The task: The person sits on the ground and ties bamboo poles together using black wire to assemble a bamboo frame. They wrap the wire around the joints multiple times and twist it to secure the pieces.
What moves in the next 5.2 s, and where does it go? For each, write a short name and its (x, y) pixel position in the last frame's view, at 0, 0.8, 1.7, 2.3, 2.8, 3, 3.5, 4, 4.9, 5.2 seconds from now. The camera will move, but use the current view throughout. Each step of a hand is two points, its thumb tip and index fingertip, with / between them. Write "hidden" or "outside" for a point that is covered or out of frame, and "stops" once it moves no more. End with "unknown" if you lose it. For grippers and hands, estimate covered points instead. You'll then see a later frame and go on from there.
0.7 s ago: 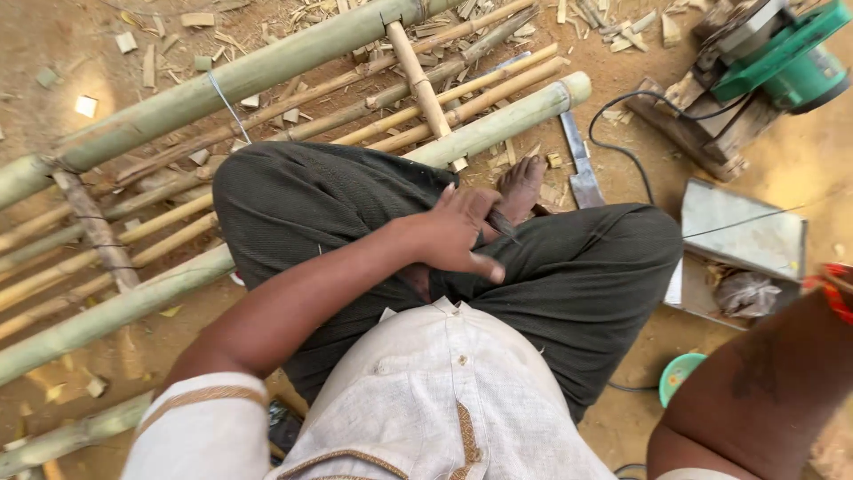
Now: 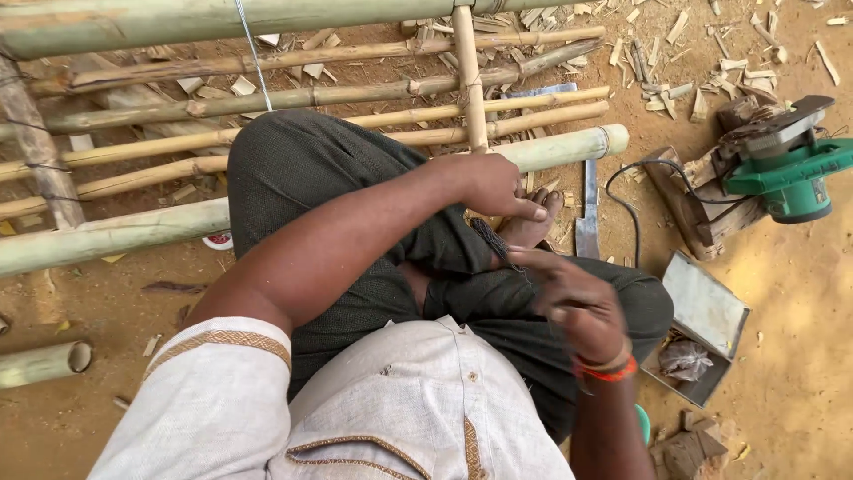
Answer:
single strand of black wire: (528, 277) (519, 244) (534, 235) (565, 131) (509, 118) (523, 116) (543, 101) (488, 87) (506, 77) (493, 97)
left hand: (546, 214)/(515, 201) (498, 175)/(483, 164) (479, 99)/(451, 93) (438, 46)/(416, 40) (451, 69)/(442, 59) (452, 61)/(438, 49) (439, 65)/(432, 54) (455, 38)/(452, 28) (499, 26)/(488, 13) (448, 61)/(434, 31)
right hand: (557, 311)/(544, 317) (510, 202)/(514, 188) (508, 151)/(504, 138) (567, 139)/(564, 130) (523, 125)/(516, 119) (530, 110)/(523, 105) (551, 95)/(544, 93) (502, 147)/(510, 105) (506, 77)/(501, 72) (509, 104)/(521, 93)

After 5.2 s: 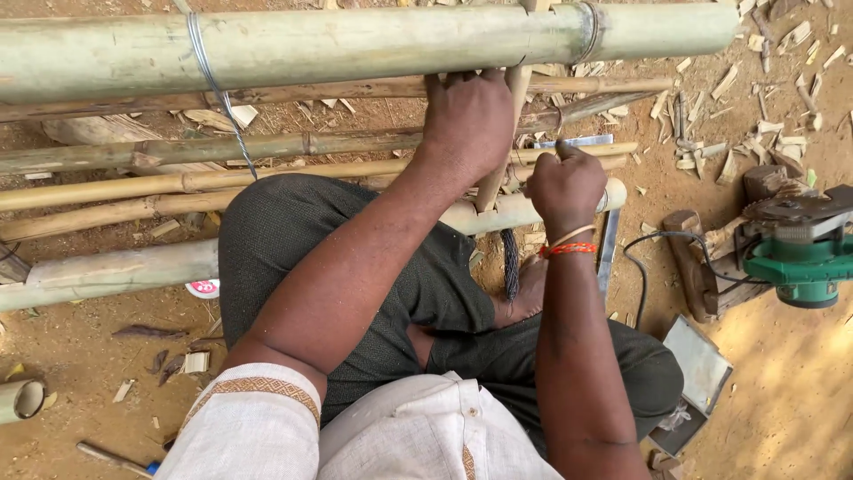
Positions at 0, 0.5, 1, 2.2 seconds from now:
single strand of black wire: (544, 141) (533, 110) (519, 115) (499, 138)
left hand: (505, 101)/(493, 63) (501, 102)/(491, 76) (498, 104)/(494, 74) (494, 61)/(490, 65)
right hand: (557, 147)/(570, 134) (546, 123)/(531, 117) (529, 101)/(522, 97) (514, 151)/(516, 137)

